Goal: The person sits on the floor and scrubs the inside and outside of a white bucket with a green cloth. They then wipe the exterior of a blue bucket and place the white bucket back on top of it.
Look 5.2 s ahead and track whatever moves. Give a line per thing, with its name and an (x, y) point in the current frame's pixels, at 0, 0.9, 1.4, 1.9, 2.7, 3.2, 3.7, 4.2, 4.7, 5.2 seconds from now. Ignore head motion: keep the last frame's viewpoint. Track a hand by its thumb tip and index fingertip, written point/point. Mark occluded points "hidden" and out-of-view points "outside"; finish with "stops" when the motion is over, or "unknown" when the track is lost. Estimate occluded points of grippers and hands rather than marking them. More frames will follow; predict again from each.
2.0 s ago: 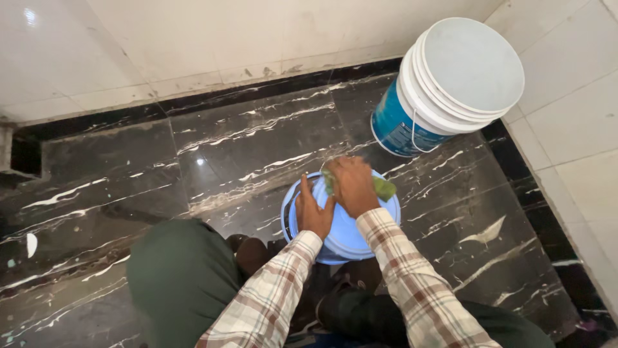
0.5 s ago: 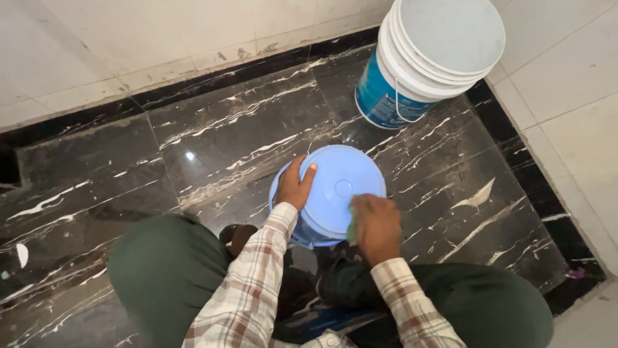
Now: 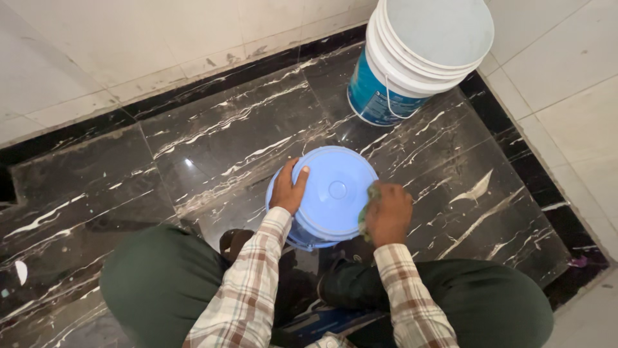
blue plastic bucket: (326, 196) (312, 177) (320, 151) (319, 117) (316, 102) (320, 88) (336, 75) (348, 60) (348, 67) (348, 67)
white paint bucket with teal label: (418, 54) (418, 54) (418, 54) (418, 54) (418, 54) (430, 31) (497, 84) (467, 169) (337, 186) (337, 192)
green cloth: (368, 211) (360, 228) (357, 184) (333, 171) (384, 133) (412, 97) (519, 173) (538, 272) (391, 262) (390, 268)
left hand: (306, 169)/(296, 158) (246, 163)/(252, 158) (261, 190)/(276, 187) (253, 156)/(271, 156) (299, 141)/(281, 125) (305, 126)/(289, 114) (320, 108)/(303, 93) (331, 95)/(321, 95) (269, 125)/(283, 135) (284, 143)/(282, 142)
right hand: (376, 201)/(375, 190) (371, 201)/(359, 206) (358, 167)/(363, 154) (334, 165)/(334, 150) (418, 96)/(417, 100) (450, 59)/(446, 68) (557, 135)/(544, 147) (558, 215)/(555, 203) (398, 218)/(395, 204) (395, 222)/(391, 212)

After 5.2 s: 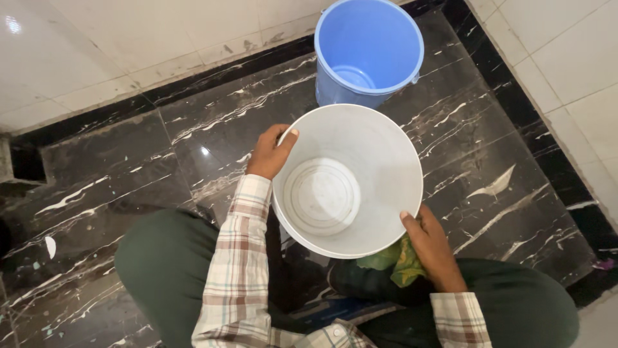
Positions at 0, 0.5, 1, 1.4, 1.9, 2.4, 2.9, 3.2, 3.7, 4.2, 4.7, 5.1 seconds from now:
white paint bucket with teal label: (346, 183) (344, 186) (343, 186) (338, 172) (328, 136) (330, 126) (329, 123) (331, 123) (333, 126) (334, 123) (338, 129) (344, 124)
green cloth: (398, 261) (423, 238) (340, 189) (317, 183) (321, 180) (333, 185) hidden hidden hidden hidden hidden (317, 188)
left hand: (295, 132)/(293, 131) (298, 136)/(289, 120) (294, 135)/(294, 122) (292, 130)/(293, 120) (296, 128)/(297, 114) (300, 129)/(301, 115) (298, 126)/(299, 110) (299, 128)/(301, 111) stops
right hand: (404, 214)/(401, 204) (444, 203)/(435, 191) (365, 156)/(354, 153) (334, 212)/(332, 193) (310, 198)/(316, 181) (336, 188)/(340, 172) unknown

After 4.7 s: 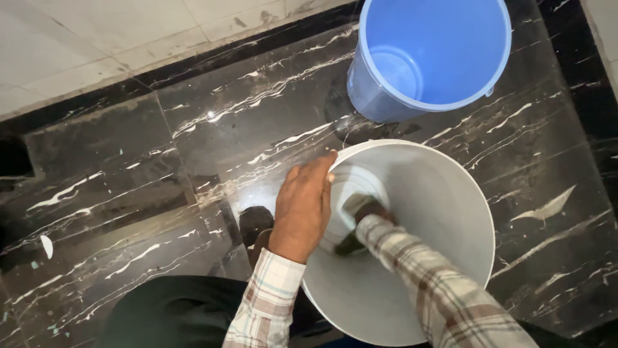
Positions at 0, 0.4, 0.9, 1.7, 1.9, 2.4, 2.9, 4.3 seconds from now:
green cloth: hidden (334, 192) (335, 233) (334, 234) (334, 234) (338, 206) (342, 179) (346, 321)

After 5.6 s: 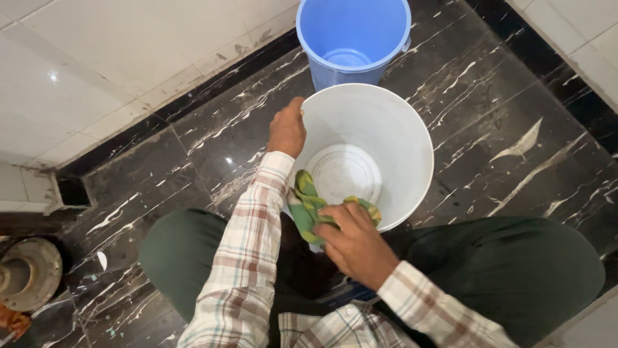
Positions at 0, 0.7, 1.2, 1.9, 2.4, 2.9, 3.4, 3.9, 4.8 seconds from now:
green cloth: (319, 208) (311, 207) (318, 208) (325, 207) (336, 211) (363, 208) (385, 201) (403, 181) (390, 118)
right hand: (330, 247)/(322, 233) (335, 243)/(325, 230) (328, 243)/(323, 230) (319, 243)/(329, 229) (326, 239)/(336, 226) (359, 236)/(368, 225) (387, 226)/(395, 211) (410, 187)/(419, 163) (408, 117)/(408, 96)

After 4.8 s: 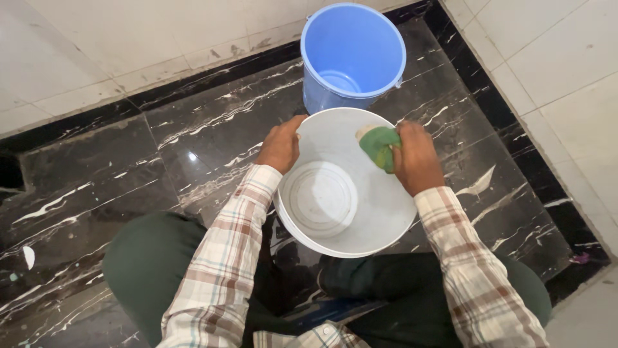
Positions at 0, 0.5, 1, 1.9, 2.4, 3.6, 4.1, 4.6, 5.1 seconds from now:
white paint bucket with teal label: (347, 184) (345, 185) (344, 191) (346, 187) (350, 190) (345, 171) (347, 171) stops
green cloth: (380, 146) (390, 164) (312, 131) (398, 165) (403, 183) (392, 195) (355, 210) (321, 203) (297, 200)
left hand: (296, 137)/(306, 116) (293, 139)/(306, 118) (291, 141)/(302, 122) (301, 136)/(303, 119) (316, 144)/(320, 122) (319, 148)/(322, 131) (327, 150)/(324, 136) (336, 153)/(338, 139) (337, 153)/(335, 139)
right hand: (396, 147)/(399, 128) (405, 165)/(409, 154) (322, 124)/(320, 115) (404, 173)/(419, 163) (409, 198)/(423, 186) (389, 211)/(417, 184) (362, 211)/(362, 200) (330, 215)/(327, 204) (298, 212)/(292, 196)

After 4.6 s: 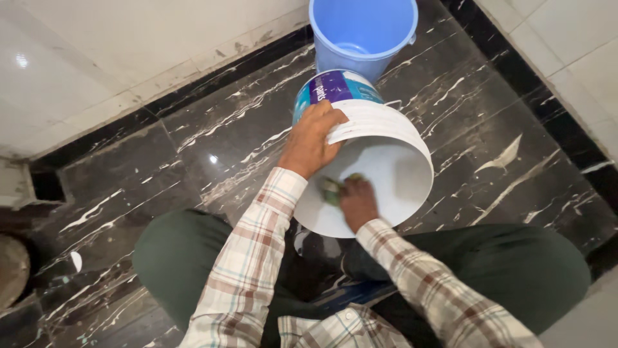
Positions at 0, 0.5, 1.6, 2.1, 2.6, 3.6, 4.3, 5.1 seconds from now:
green cloth: (337, 189) (313, 188) hidden (322, 180) (365, 167) (309, 187) (305, 183) (343, 179)
left hand: (344, 135)/(345, 121) (346, 136)/(342, 121) (338, 128)/(332, 115) (336, 124)/(330, 113) (336, 125)/(327, 112) (334, 120)/(328, 110) (334, 122)/(330, 113) (343, 131)/(339, 117)
right hand: (347, 200)/(343, 189) (315, 200)/(308, 184) (301, 184)/(303, 162) (327, 196)/(323, 177) (366, 193)/(357, 180) (305, 197)/(303, 178) (299, 189)/(299, 171) (347, 200)/(343, 192)

